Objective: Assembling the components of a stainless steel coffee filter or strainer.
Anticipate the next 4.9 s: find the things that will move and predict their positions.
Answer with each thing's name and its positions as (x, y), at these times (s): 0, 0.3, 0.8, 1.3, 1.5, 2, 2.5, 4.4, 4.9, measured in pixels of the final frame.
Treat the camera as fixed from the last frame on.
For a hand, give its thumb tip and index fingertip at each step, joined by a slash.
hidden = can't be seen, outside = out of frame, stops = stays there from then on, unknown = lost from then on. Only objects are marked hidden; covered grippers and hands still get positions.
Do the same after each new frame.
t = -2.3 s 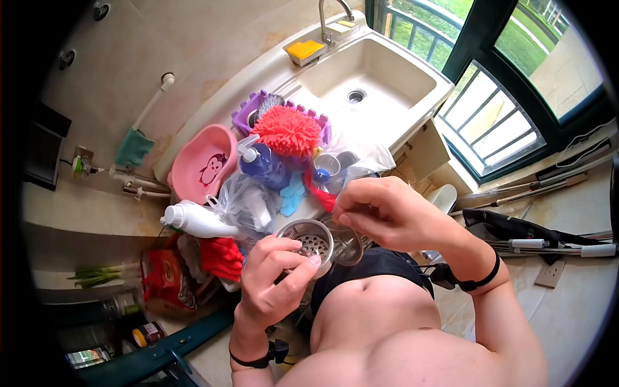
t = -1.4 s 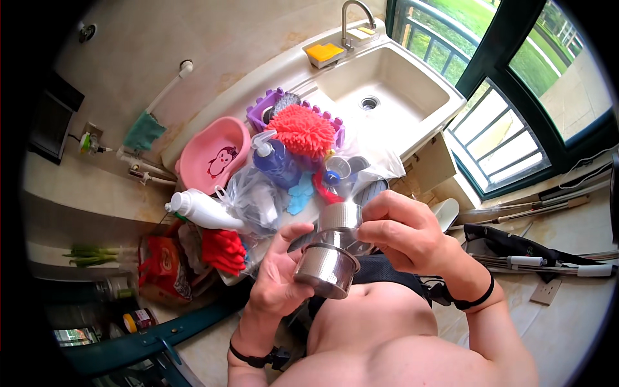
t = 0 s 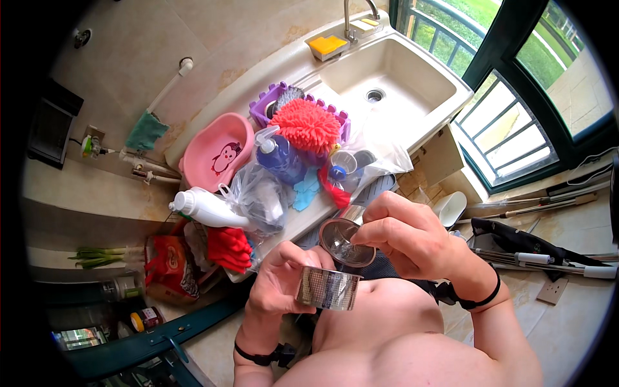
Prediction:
steel strainer cup with large-holed base: (329, 288) (330, 277) (336, 282) (328, 293) (329, 296) (325, 262) (334, 286) (336, 280) (338, 275)
fine mesh steel basket with wire handle: (347, 239) (354, 251) (352, 241) (351, 252) (353, 260) (360, 252) (354, 249) (343, 223) (352, 230)
left hand: (312, 312)/(305, 259) (315, 308)/(305, 257) (328, 305)/(319, 253) (317, 307)/(307, 277) (315, 306)/(306, 279) (317, 280)/(324, 288) (318, 299)/(325, 297) (332, 297)/(348, 298) (333, 295)/(351, 297)
right hand: (370, 242)/(361, 235) (370, 237)/(364, 231) (377, 255)/(361, 254) (376, 255)/(363, 250) (375, 249)/(361, 247) (367, 253)/(362, 247) (376, 253)/(369, 248) (376, 255)/(365, 246) (380, 265)/(370, 271)

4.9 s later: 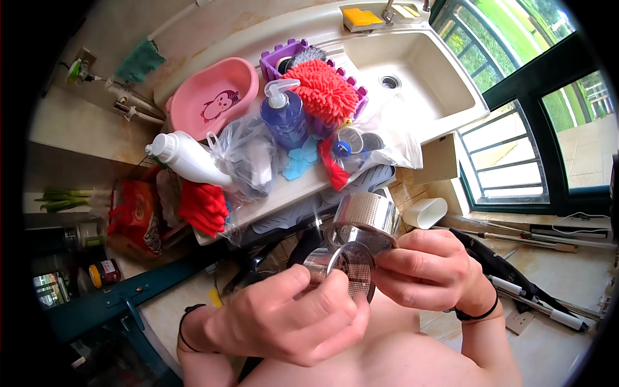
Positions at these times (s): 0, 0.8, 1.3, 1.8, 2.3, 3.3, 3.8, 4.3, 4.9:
steel strainer cup with large-holed base: (341, 271) (331, 241) (337, 249) (330, 237) (326, 246) (316, 260) (282, 251) (304, 287) (300, 293)
fine mesh steel basket with wire handle: (366, 223) (363, 219) (368, 214) (367, 209) (382, 185) (368, 201) (371, 229) (371, 240) (369, 245)
left hand: (332, 293)/(353, 300) (335, 264)/(343, 262) (329, 262)/(361, 271) (338, 255)/(355, 251) (335, 262)/(338, 231) (328, 266)/(332, 248) (316, 285)/(227, 183) (334, 299)/(301, 224) (328, 323)/(300, 230)
right hand: (387, 267)/(380, 273) (388, 262)/(372, 252) (388, 241)/(384, 238) (378, 244)/(365, 229) (394, 220)/(392, 209) (383, 245)/(372, 237) (400, 209)/(398, 208) (388, 212)/(397, 228) (380, 199)/(394, 229)

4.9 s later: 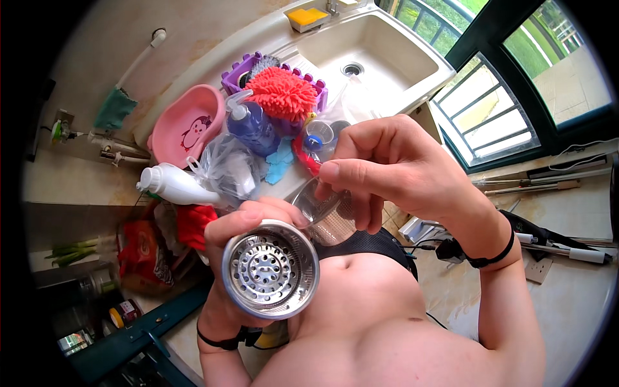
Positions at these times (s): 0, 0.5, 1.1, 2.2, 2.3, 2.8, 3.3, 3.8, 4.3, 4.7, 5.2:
steel strainer cup with large-holed base: (270, 270) (304, 293) (268, 282) (270, 254) (282, 252) (253, 230) (265, 246) (264, 251) (276, 252) (268, 248) (271, 259)
fine mesh steel basket with wire handle: (324, 213) (320, 198) (311, 208) (299, 181) (299, 177) (299, 169) (300, 167) (295, 164) (290, 160) stops
left hand: (311, 300)/(252, 209) (325, 307)/(323, 255) (306, 327)/(274, 235) (305, 277)/(251, 192) (309, 271)/(272, 199) (284, 278)/(225, 161) (316, 287)/(229, 171) (307, 305)/(229, 175) (321, 291)/(242, 179) (316, 302)/(236, 181) (313, 304)/(252, 189)
right hand: (320, 167)/(348, 193) (322, 157)/(320, 157) (331, 181)/(343, 184) (343, 151)/(338, 141) (347, 148)/(348, 141) (346, 144)/(338, 138) (340, 173)/(335, 163) (335, 175)/(324, 163) (341, 188)/(328, 165) (333, 174)/(316, 160) (336, 178)/(325, 167)

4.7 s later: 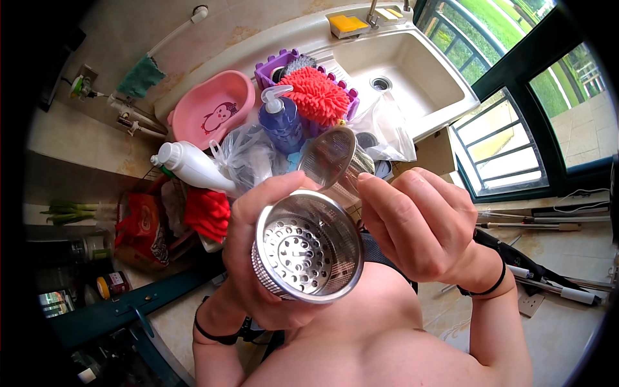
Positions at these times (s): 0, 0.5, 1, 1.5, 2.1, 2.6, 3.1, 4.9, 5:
steel strainer cup with large-holed base: (308, 247) (307, 258) (297, 271) (291, 277) (288, 276) (290, 277) (298, 277) (324, 257) (324, 256)
fine mesh steel basket with wire handle: (337, 165) (338, 168) (350, 179) (346, 182) (345, 179) (346, 180) (346, 178) (333, 164) (333, 164)
left hand: (341, 306)/(288, 175) (338, 307)/(301, 186) (342, 289)/(276, 186) (341, 301)/(267, 189) (337, 301)/(263, 186) (330, 297)/(250, 167) (340, 289)/(274, 190) (352, 299)/(305, 184) (352, 297)/(305, 184)
right hand: (374, 185)/(368, 170) (379, 189)/(377, 178) (383, 210)/(384, 190) (377, 221)/(377, 203) (378, 218)/(380, 198) (378, 215)/(380, 198) (379, 221)/(380, 202) (378, 197)/(374, 174) (378, 201)/(374, 178)

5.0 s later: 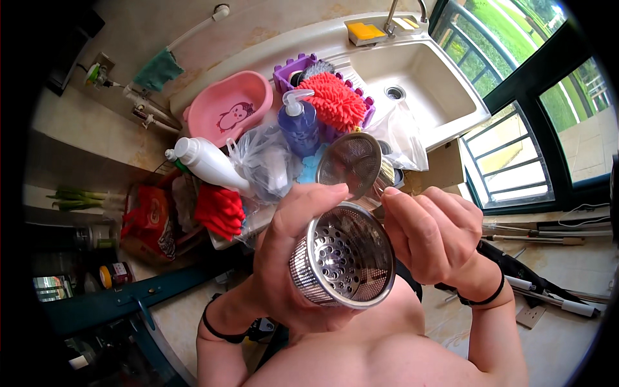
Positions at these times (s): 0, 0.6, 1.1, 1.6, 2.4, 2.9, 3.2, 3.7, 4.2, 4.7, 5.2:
steel strainer cup with large-holed base: (343, 255) (341, 251) (347, 261) (356, 265) (360, 269) (341, 253) (312, 204) (320, 182) (310, 172) (344, 181) (356, 183)
fine mesh steel basket with wire handle: (354, 168) (351, 163) (356, 163) (355, 167) (354, 182) (364, 196) (385, 186) (377, 225) (391, 184) (383, 149) (390, 183)
left hand: (366, 297)/(331, 185) (363, 298)/(332, 186) (371, 298)/(337, 192) (372, 297)/(349, 203) (369, 285)/(386, 219) (353, 298)/(338, 183) (291, 243)/(323, 141) (319, 222)/(311, 126) (289, 193)/(310, 135) (312, 160)/(361, 159) (311, 150)/(366, 160)
right hand: (394, 206)/(393, 183) (392, 186)/(394, 177) (387, 190)/(389, 179) (400, 186)/(403, 180) (374, 199)/(382, 193) (384, 190)/(381, 176) (397, 191)/(400, 171) (388, 187)/(398, 176) (401, 169)/(408, 157) (391, 191)/(388, 183) (393, 181)/(388, 155)

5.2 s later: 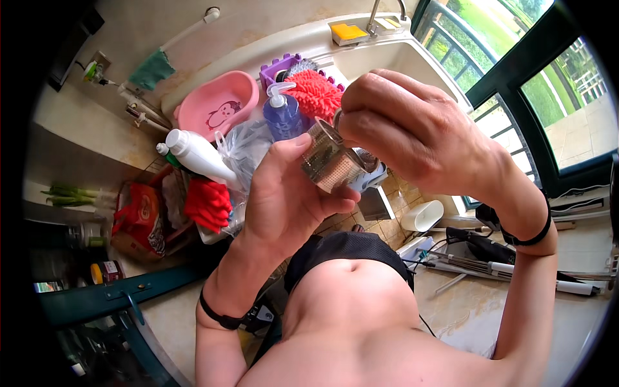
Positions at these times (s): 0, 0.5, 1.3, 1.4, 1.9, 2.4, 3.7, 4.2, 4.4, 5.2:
steel strainer cup with large-holed base: (332, 158) (327, 154) (326, 157) (326, 158) (323, 157) (318, 152) (328, 170) (330, 168) (330, 168) (334, 192)
fine mesh steel basket with wire handle: (361, 150) (356, 143) (358, 150) (361, 150) (352, 138) (378, 166) (398, 225) (395, 224) (391, 228) (385, 249)
left hand: (289, 128)/(341, 137) (290, 120)/(331, 131) (289, 127)/(327, 134) (290, 128)/(331, 135) (301, 137)/(330, 131) (298, 142)/(320, 118) (312, 176)/(323, 119) (309, 176)/(328, 132) (314, 183)/(330, 124) (319, 232)/(334, 130)
right hand: (365, 150)/(355, 123) (349, 119)/(357, 107) (356, 122)/(366, 111) (357, 122)/(366, 113) (366, 143)/(369, 132) (374, 127)/(382, 120) (362, 176)/(366, 167) (361, 176)/(364, 166) (365, 184)/(367, 173) (374, 224)/(372, 209)

